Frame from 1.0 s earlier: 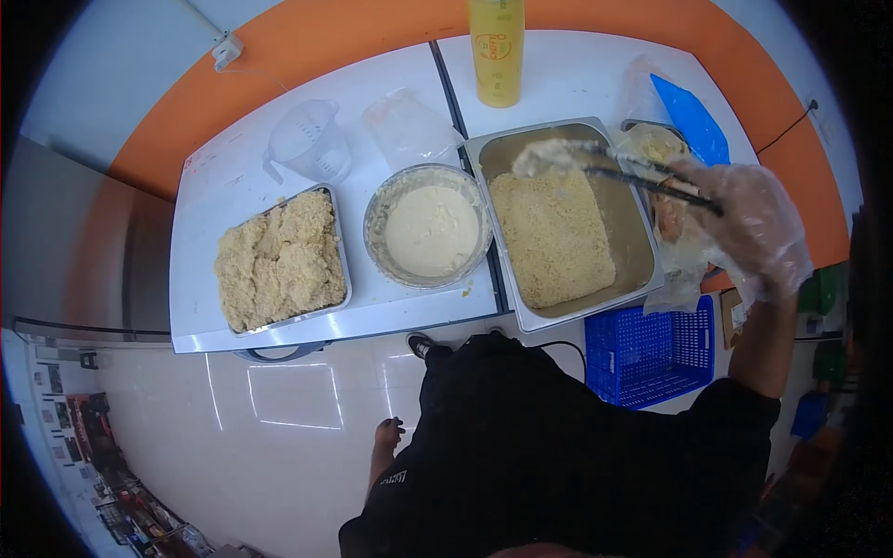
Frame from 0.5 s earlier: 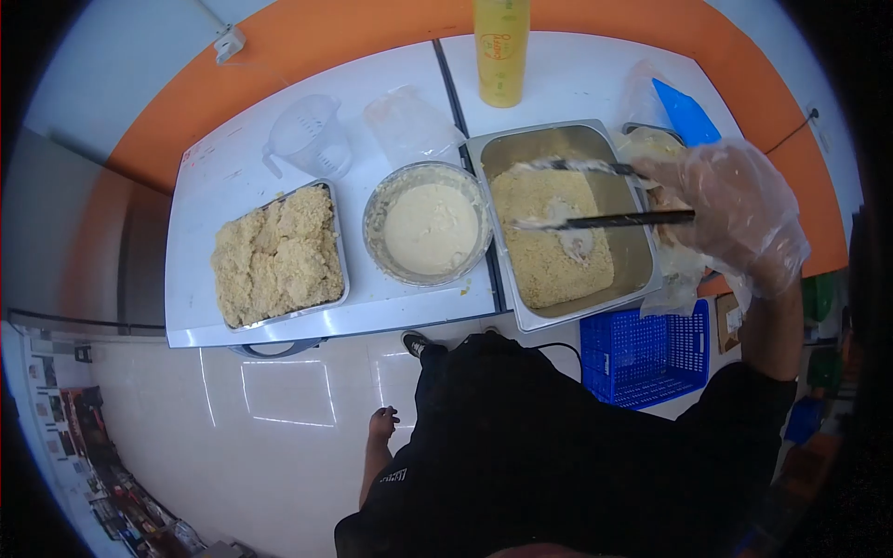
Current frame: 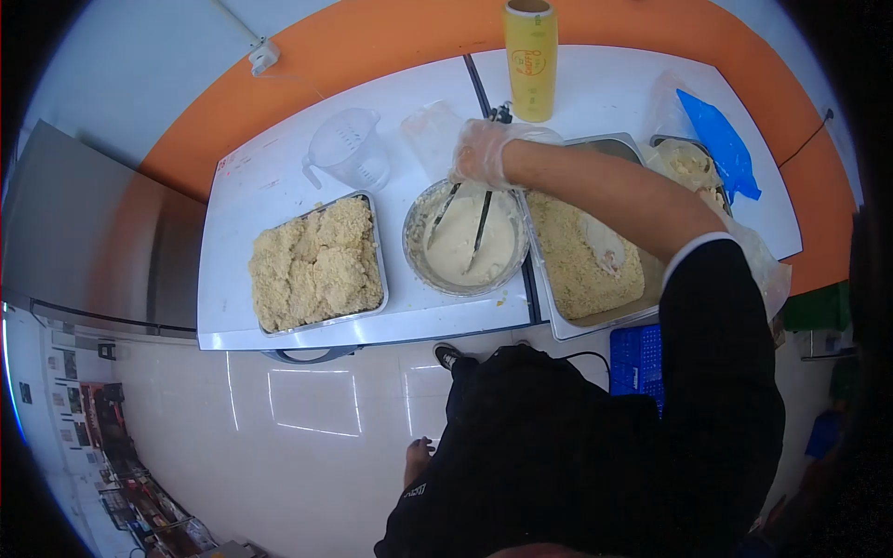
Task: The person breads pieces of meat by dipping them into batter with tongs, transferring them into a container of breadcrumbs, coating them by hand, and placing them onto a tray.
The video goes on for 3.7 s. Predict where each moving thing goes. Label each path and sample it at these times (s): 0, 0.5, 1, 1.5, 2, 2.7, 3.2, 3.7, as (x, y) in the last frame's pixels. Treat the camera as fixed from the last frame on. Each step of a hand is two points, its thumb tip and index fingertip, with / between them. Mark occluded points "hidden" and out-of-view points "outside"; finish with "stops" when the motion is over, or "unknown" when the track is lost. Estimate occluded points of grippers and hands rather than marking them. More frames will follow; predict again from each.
black tongs: (472, 202) (481, 201) (491, 185) stops
right hand: (483, 169)/(468, 173) (490, 185)/(474, 173) (578, 221)/(563, 197) (563, 233)/(547, 210) (576, 312)/(555, 276) (618, 295)/(633, 284) (560, 302)/(550, 285) (563, 220)/(569, 184)

